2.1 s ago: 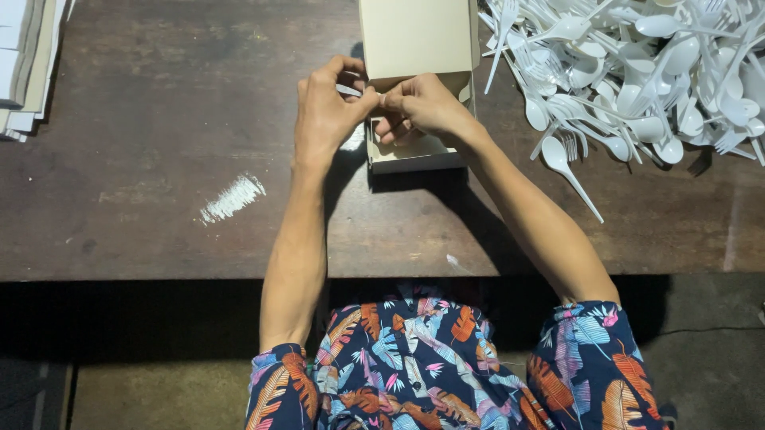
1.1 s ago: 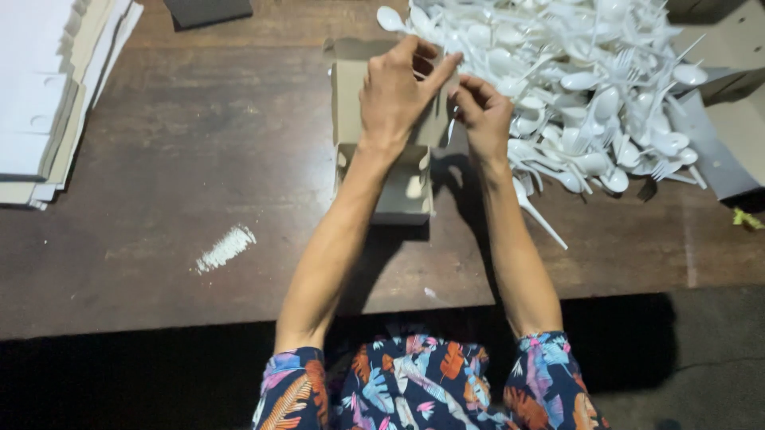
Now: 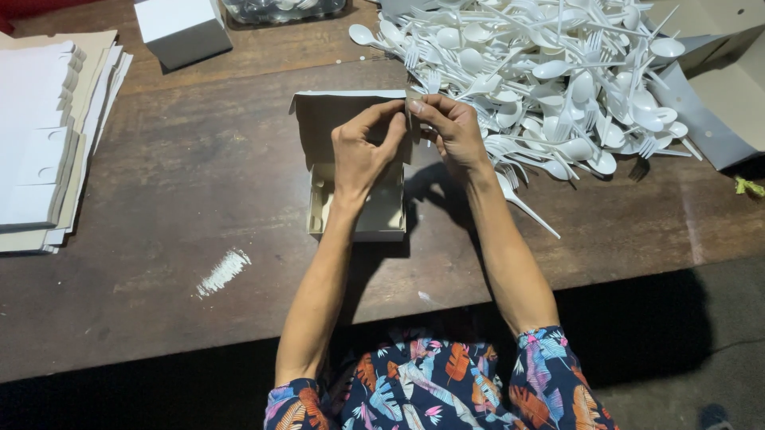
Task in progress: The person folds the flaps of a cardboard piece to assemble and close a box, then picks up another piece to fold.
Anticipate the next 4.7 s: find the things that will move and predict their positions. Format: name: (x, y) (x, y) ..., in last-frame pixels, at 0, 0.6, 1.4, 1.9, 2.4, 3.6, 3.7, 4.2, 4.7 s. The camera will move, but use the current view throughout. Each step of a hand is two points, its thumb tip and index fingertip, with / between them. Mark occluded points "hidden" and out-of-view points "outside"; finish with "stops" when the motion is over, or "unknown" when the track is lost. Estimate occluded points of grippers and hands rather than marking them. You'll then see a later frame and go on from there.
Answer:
white cardboard box with scalloped lid: (356, 167) (354, 169) (352, 170) (353, 170) (353, 171) (346, 173) (344, 170) (339, 167) (335, 167)
left hand: (403, 114)/(406, 102) (399, 113)/(401, 107) (397, 114)/(398, 107) (393, 113)/(389, 120) (401, 120)/(403, 106) (324, 126)/(312, 121) (315, 125)/(305, 117) (289, 115)/(296, 107) (292, 118)/(296, 115)
right hand: (410, 105)/(409, 104) (410, 111)/(411, 111) (413, 107)/(410, 105) (413, 113)/(410, 109) (405, 112)/(413, 95) (307, 84)/(317, 86) (308, 78)/(319, 80) (311, 114)/(307, 98) (309, 124)/(301, 112)

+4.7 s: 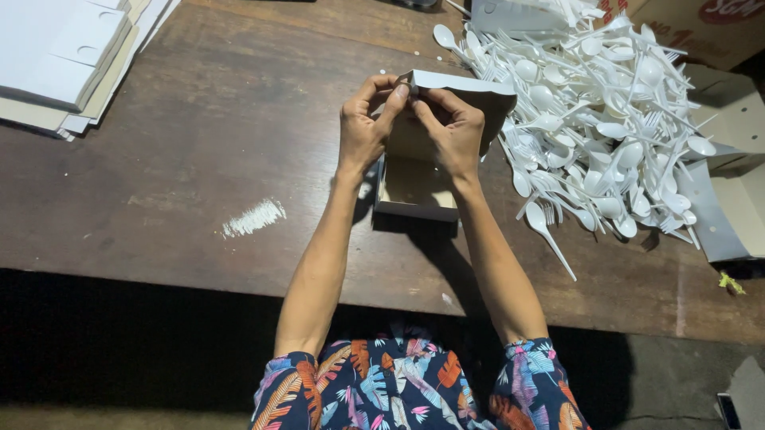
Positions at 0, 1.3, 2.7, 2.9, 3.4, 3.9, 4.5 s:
white cardboard box with scalloped lid: (423, 150) (433, 151) (445, 155) (443, 158) (439, 167) (446, 162) (443, 161)
left hand: (404, 90)/(405, 88) (406, 99)/(404, 87) (406, 124)/(414, 107) (397, 124)/(411, 113) (379, 153)/(408, 138) (420, 139)/(409, 110) (428, 155)/(402, 124)
right hand: (414, 101)/(412, 87) (416, 103)/(413, 97) (498, 148)/(501, 136) (498, 150)/(495, 140) (487, 173)/(488, 156) (505, 159)/(504, 126) (471, 163)/(491, 135)

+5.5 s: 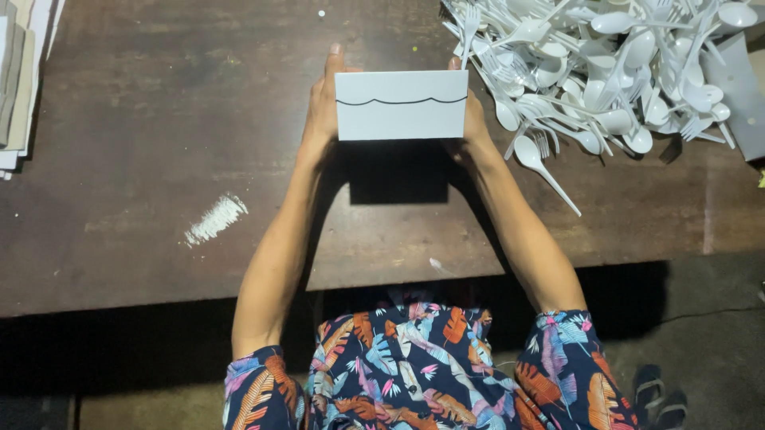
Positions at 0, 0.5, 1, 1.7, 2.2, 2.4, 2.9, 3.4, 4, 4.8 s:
white cardboard box with scalloped lid: (400, 105) (389, 91) (413, 60) outside outside outside outside stops
left hand: (334, 47)/(371, 91) (336, 72)/(321, 51) (371, 104)/(354, 71) (305, 20)/outside (256, 4)/outside (237, 2)/outside (248, 6)/outside (139, 86)/(118, 65) (72, 176)/(27, 168) (20, 179)/outside
right hand: (457, 69)/(433, 81) (457, 88)/(434, 63) (447, 103)/(467, 68) outside outside outside (319, 5)/outside (291, 32)/outside (93, 148)/(103, 158) (7, 137)/(49, 174)

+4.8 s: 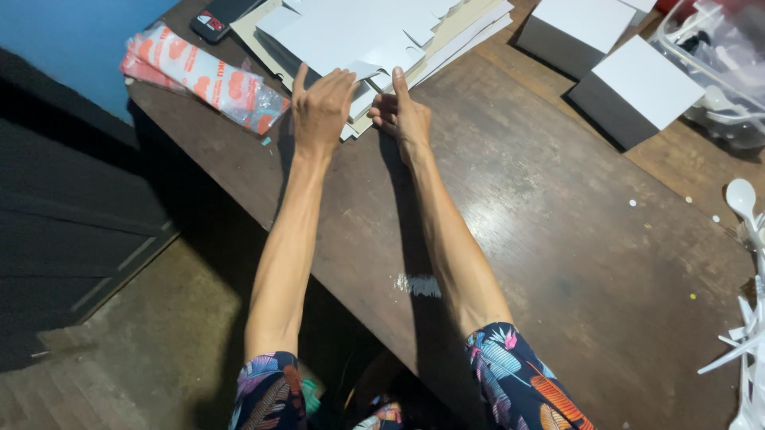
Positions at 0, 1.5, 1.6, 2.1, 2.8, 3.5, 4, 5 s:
flat die-cut cardboard blank: (349, 33) (392, 42) (406, 46) (464, 170) (622, 272) (610, 288) (575, 238) (614, 272)
left hand: (356, 88)/(357, 76) (306, 45)/(321, 49) (323, 64)/(321, 72) (405, 189)/(397, 186) (548, 275)/(544, 241) (575, 275)/(568, 224) (635, 210)/(632, 206) (643, 298)/(655, 233)
right hand: (394, 68)/(375, 99) (441, 117)/(441, 114) (454, 122)/(453, 121) (535, 234)/(528, 233) (659, 383)/(662, 383) (681, 352)/(709, 344) (618, 283)/(633, 262) (737, 309)/outside

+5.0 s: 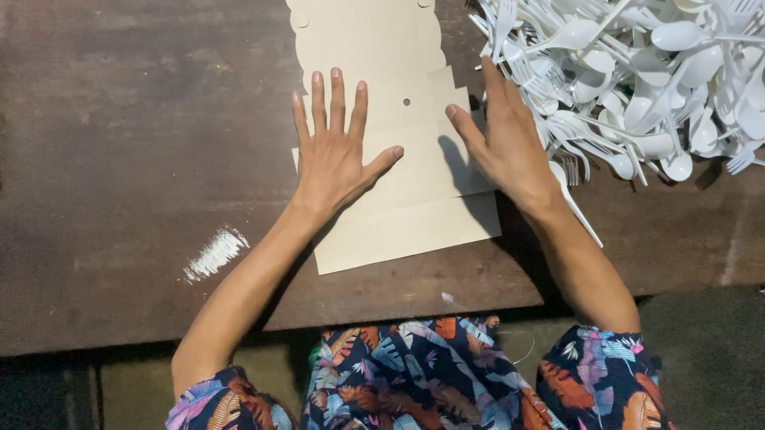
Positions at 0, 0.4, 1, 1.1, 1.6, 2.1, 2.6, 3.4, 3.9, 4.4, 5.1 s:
flat die-cut cardboard blank: (385, 131) (387, 133) (386, 140) (385, 140) (380, 128) (381, 130) (383, 123) (386, 118) (388, 114) (390, 114) (382, 126)
left hand: (402, 149)/(364, 81) (396, 154)/(367, 82) (391, 272)/(403, 194) (394, 265)/(394, 211) (378, 185)/(387, 138) (368, 213)/(371, 142) (363, 214)/(342, 127) (357, 216)/(341, 116) (340, 216)/(333, 114) (347, 223)/(340, 119) (329, 243)/(344, 162)
right hand: (455, 107)/(486, 58) (401, 153)/(408, 98) (401, 154)/(409, 103) (402, 155)/(409, 103) (413, 162)/(410, 112) (387, 202)/(384, 146) (360, 208)/(354, 142) (391, 208)/(393, 129) (415, 219)/(413, 164) (414, 218)/(433, 172) (437, 198)/(461, 183)

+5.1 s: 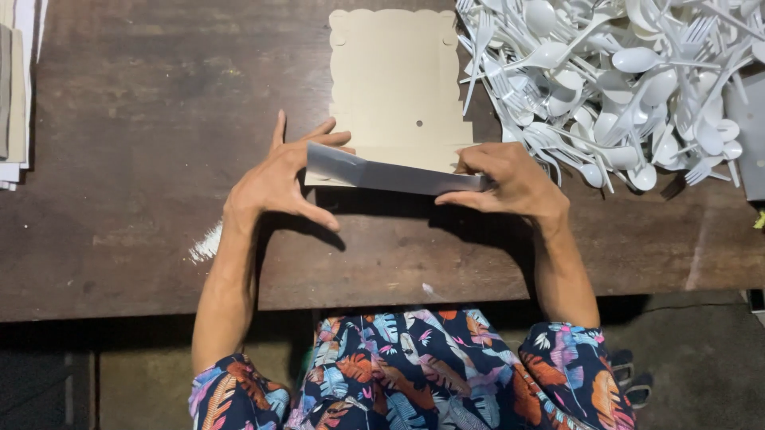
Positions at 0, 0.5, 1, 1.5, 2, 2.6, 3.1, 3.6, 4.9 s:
flat die-cut cardboard blank: (394, 125) (399, 116) (406, 113) (395, 120) (392, 122) (392, 139) (391, 134) (390, 135) (387, 119)
left hand: (338, 236)/(356, 158) (335, 198)/(369, 156) (321, 166)/(341, 153) (342, 154)/(291, 77) (347, 169)/(339, 125) (411, 189)/(402, 118) (371, 192)/(360, 107) (365, 200)/(355, 111) (339, 114)/(311, 62)
right hand: (445, 197)/(468, 183) (466, 190)/(482, 180) (471, 163)/(545, 110) (449, 146)/(468, 102) (441, 143)/(457, 124) (404, 171)/(413, 118) (371, 191)/(380, 103) (430, 203)/(428, 129) (427, 115)/(439, 65)

